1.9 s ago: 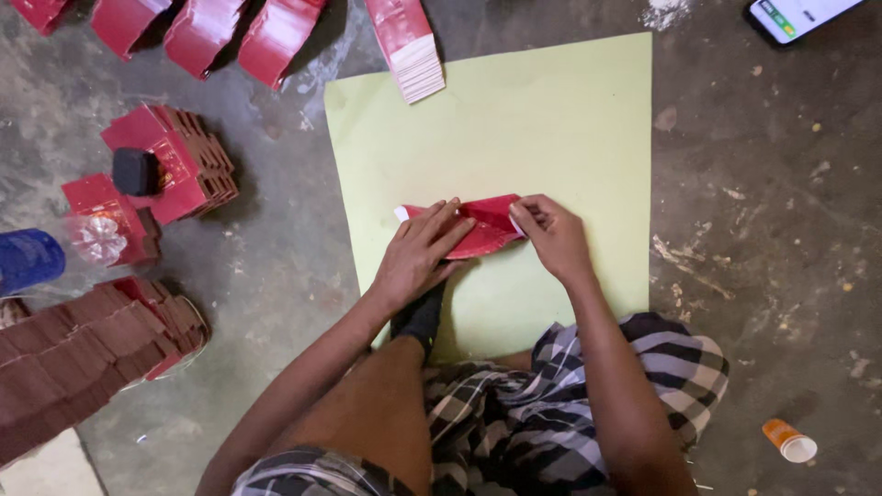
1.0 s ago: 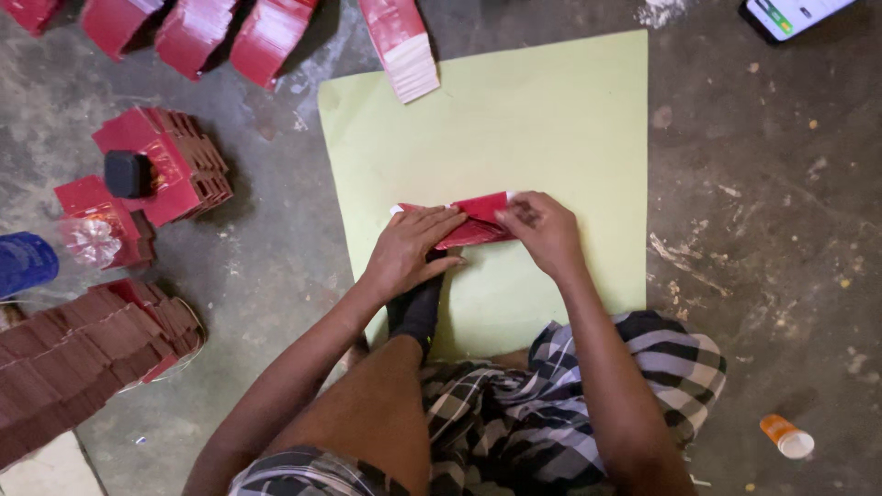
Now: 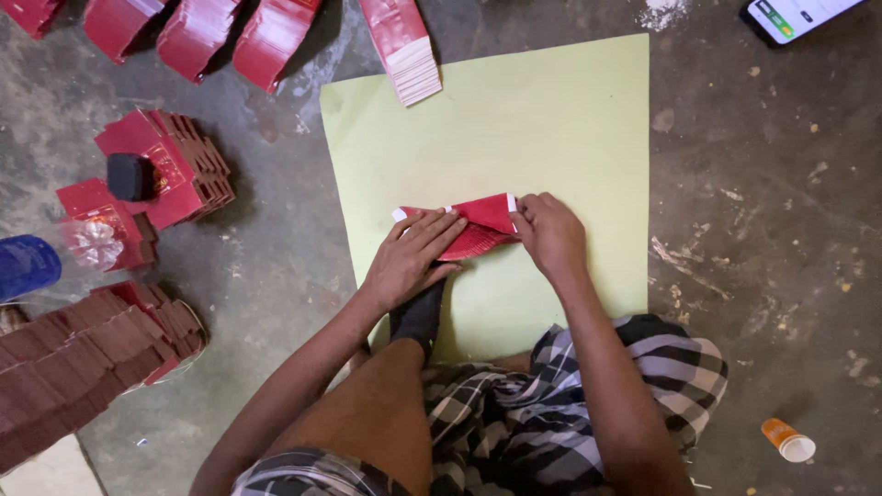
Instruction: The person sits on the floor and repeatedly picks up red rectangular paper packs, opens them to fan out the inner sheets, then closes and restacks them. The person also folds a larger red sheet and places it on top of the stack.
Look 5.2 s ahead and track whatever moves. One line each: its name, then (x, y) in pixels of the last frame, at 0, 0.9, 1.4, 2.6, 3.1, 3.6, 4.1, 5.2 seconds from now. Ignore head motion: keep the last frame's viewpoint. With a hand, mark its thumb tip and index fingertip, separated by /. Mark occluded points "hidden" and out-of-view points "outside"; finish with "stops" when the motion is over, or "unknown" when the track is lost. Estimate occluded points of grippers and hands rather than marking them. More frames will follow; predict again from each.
right hand: (503, 214)/(510, 205) (503, 214)/(508, 207) (497, 216)/(504, 202) (483, 218)/(485, 210) (495, 211)/(499, 198) (491, 210)/(496, 196) (484, 215)/(492, 199) (482, 208)/(487, 191)

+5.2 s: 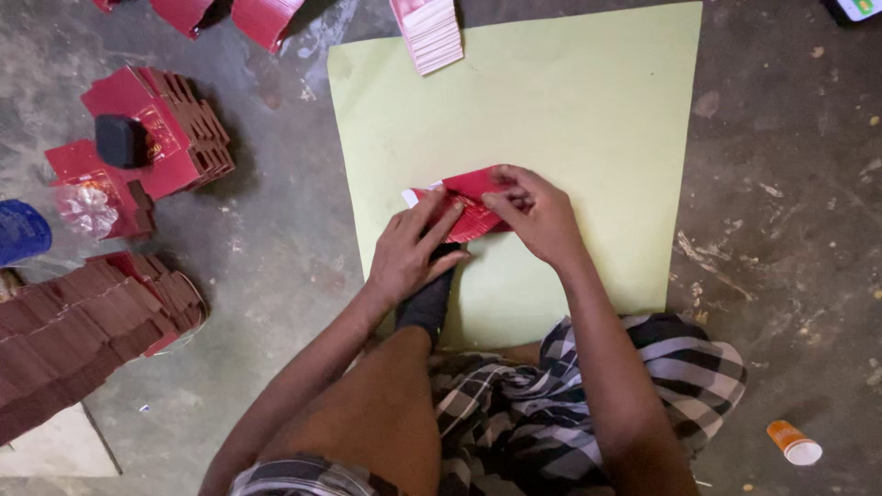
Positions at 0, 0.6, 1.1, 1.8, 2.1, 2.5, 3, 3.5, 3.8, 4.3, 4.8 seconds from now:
left hand: (461, 258)/(456, 205) (462, 261)/(455, 207) (461, 260)/(451, 204) (460, 260)/(450, 204) (459, 260)/(448, 204) (461, 261)/(445, 201) (458, 258)/(442, 200) (456, 258)/(439, 200) stops
right hand: (496, 194)/(502, 174) (493, 197)/(501, 181) (485, 200)/(493, 177) (480, 198)/(491, 177) (482, 196)/(491, 179) (479, 194)/(489, 175) (475, 195)/(486, 175) (471, 198)/(481, 177) stops

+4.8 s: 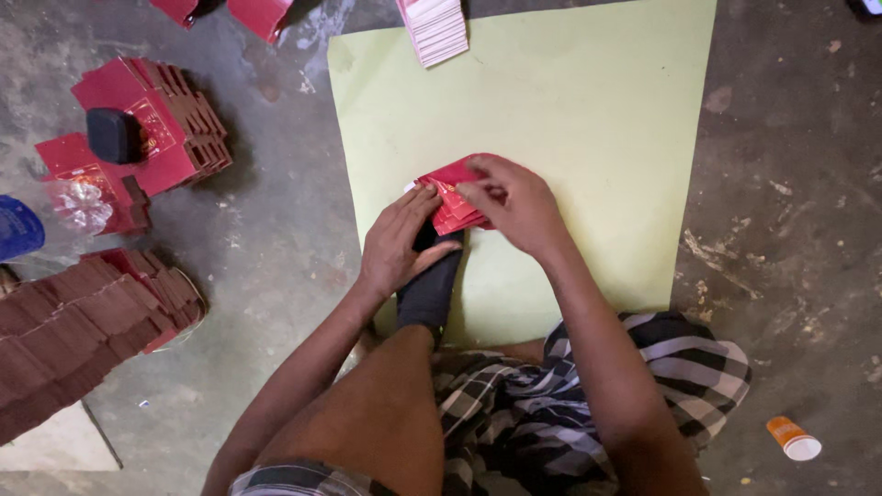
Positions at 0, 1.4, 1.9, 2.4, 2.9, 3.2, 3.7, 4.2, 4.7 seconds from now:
bundle of red paper sheets with white tabs: (463, 192) (461, 188) (464, 188) (469, 185) (489, 188) (488, 193) (489, 201) (500, 216) (502, 218)
left hand: (455, 246)/(435, 195) (453, 247)/(432, 197) (452, 247)/(434, 191) (443, 222)/(424, 170) (475, 200)/(463, 157) (477, 206)/(467, 162) (483, 211)/(472, 165) (461, 225)/(465, 192) (459, 181)/(456, 163)
right hand: (467, 188)/(478, 165) (462, 191)/(471, 171) (459, 190)/(468, 168) (458, 194)/(470, 171) (453, 227)/(484, 192) (491, 207)/(520, 184) (500, 218)/(523, 228) (663, 46)/outside (675, 81)/(691, 65)

